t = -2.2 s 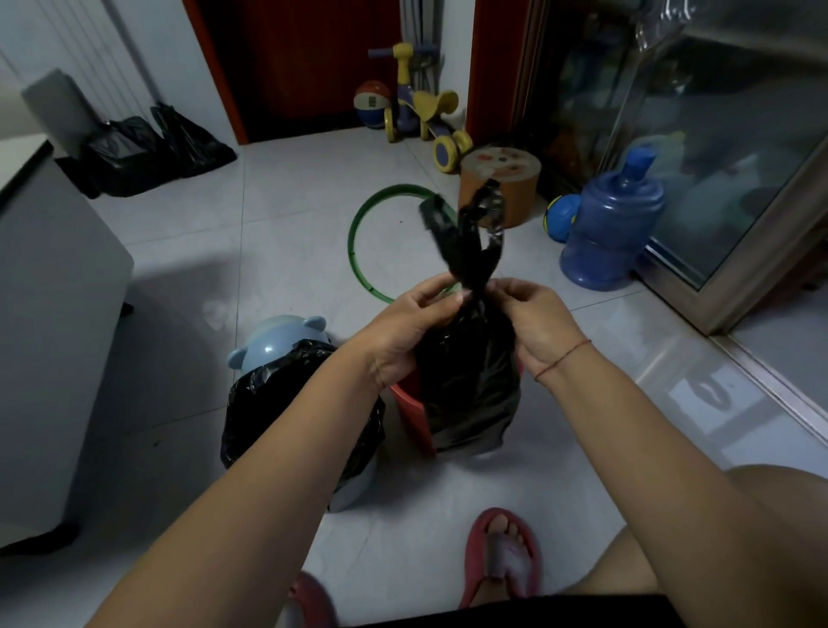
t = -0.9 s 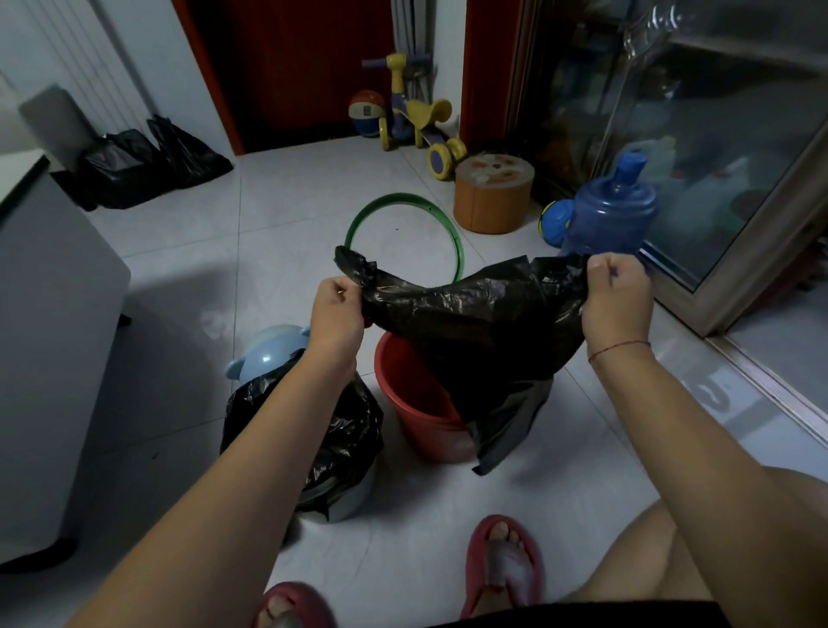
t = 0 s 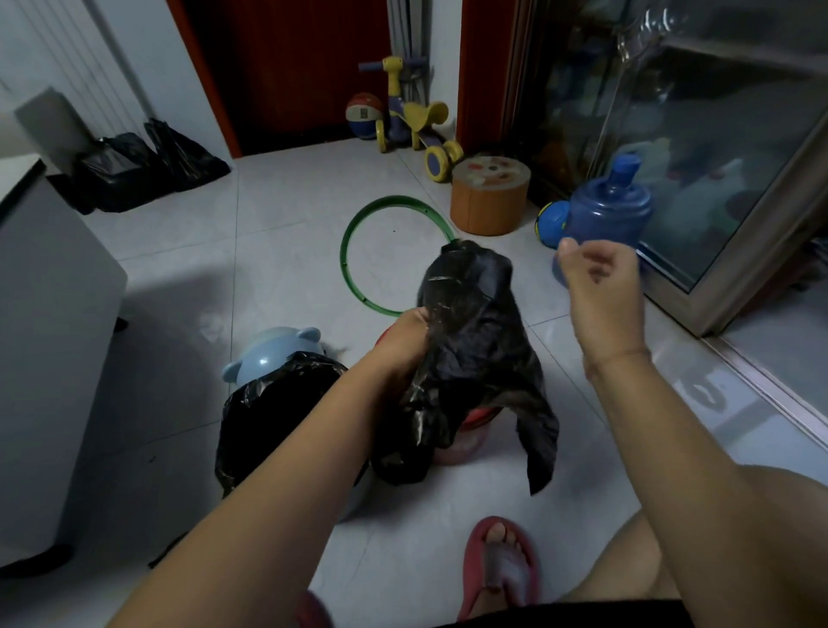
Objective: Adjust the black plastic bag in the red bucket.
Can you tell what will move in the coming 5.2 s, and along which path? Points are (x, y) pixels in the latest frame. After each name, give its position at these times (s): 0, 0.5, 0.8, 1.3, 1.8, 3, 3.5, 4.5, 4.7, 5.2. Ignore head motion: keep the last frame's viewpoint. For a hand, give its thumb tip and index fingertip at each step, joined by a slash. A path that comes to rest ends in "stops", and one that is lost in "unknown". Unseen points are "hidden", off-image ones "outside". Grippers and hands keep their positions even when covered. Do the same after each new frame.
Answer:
black plastic bag: (472, 356) (462, 372) (464, 393) (455, 307) (459, 308) (447, 363) (448, 356) (457, 377) stops
left hand: (454, 324)/(464, 335) (463, 316)/(472, 328) (468, 323)/(473, 323) (355, 304)/(367, 300) (317, 279)/(340, 287) (419, 356)/(414, 329) (392, 304)/(396, 327) (412, 368)/(367, 372) (407, 380)/(377, 375) (439, 372)/(413, 348)
right hand: (560, 238)/(568, 249) (469, 301)/(480, 312) (437, 306)/(475, 277) (562, 314)/(548, 303) (579, 265)/(562, 269) (482, 321)/(475, 318) (488, 286)/(469, 323) (526, 337)/(511, 359) (541, 351)/(510, 361) (495, 354)/(499, 360)

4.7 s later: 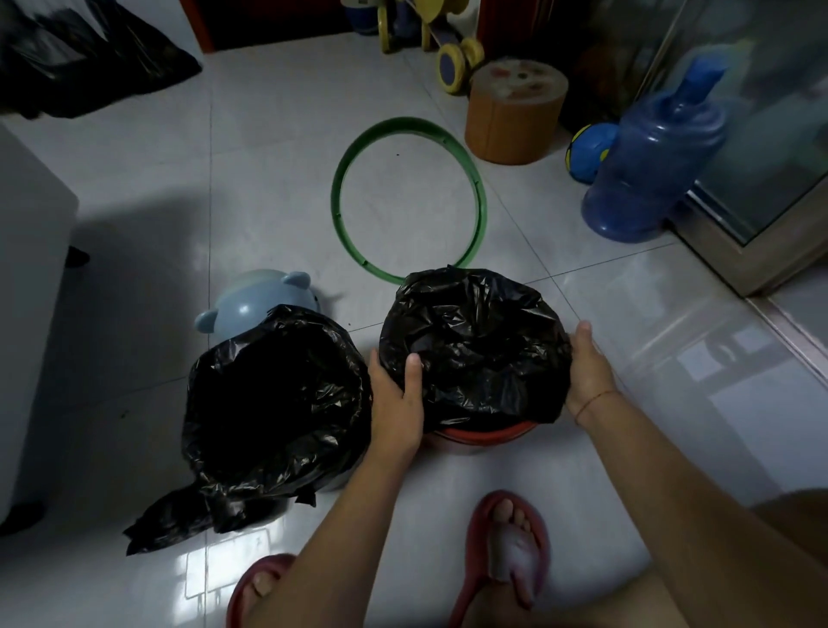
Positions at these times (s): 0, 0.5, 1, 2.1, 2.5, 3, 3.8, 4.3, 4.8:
black plastic bag: (475, 347) (477, 348) (475, 359) (483, 365) (476, 363) (475, 365) (473, 366) (481, 370) (465, 362)
left hand: (414, 354)/(376, 342) (456, 346)/(422, 311) (458, 443)/(411, 391) (490, 482)/(459, 440) (438, 442)/(434, 433) (447, 309)/(431, 285) (431, 307)/(405, 278) (426, 326)/(418, 299) (485, 408)/(465, 377)
right hand: (581, 320)/(539, 329) (529, 326)/(529, 329) (562, 379)/(551, 404) (619, 410)/(549, 420) (599, 408)/(555, 421) (527, 257)/(493, 267) (485, 257)/(481, 279) (440, 323)/(447, 350) (478, 270)/(468, 297)

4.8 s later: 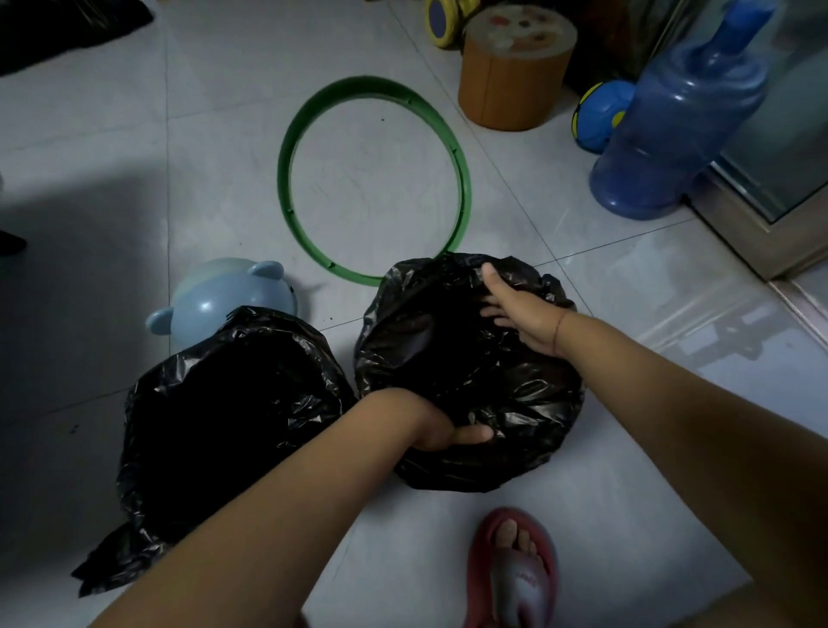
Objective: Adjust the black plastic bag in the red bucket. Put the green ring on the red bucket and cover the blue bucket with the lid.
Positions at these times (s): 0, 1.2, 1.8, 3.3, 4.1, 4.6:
green plastic ring: (374, 181) (427, 166) (451, 161) (453, 344) stops
light blue domed lid with ears: (228, 308) (228, 308) (228, 308) (228, 308) (202, 293) (57, 212)
left hand: (491, 432)/(466, 387) (304, 183)/(329, 200) (286, 169)/(345, 190) (120, 253)/(156, 273) (143, 313)/(148, 313) outside
right hand: (481, 264)/(467, 292) (519, 171)/(501, 213) (615, 122)/(534, 160) (297, 195)/(306, 183) (256, 245)/(259, 246) (168, 103)/(189, 100)

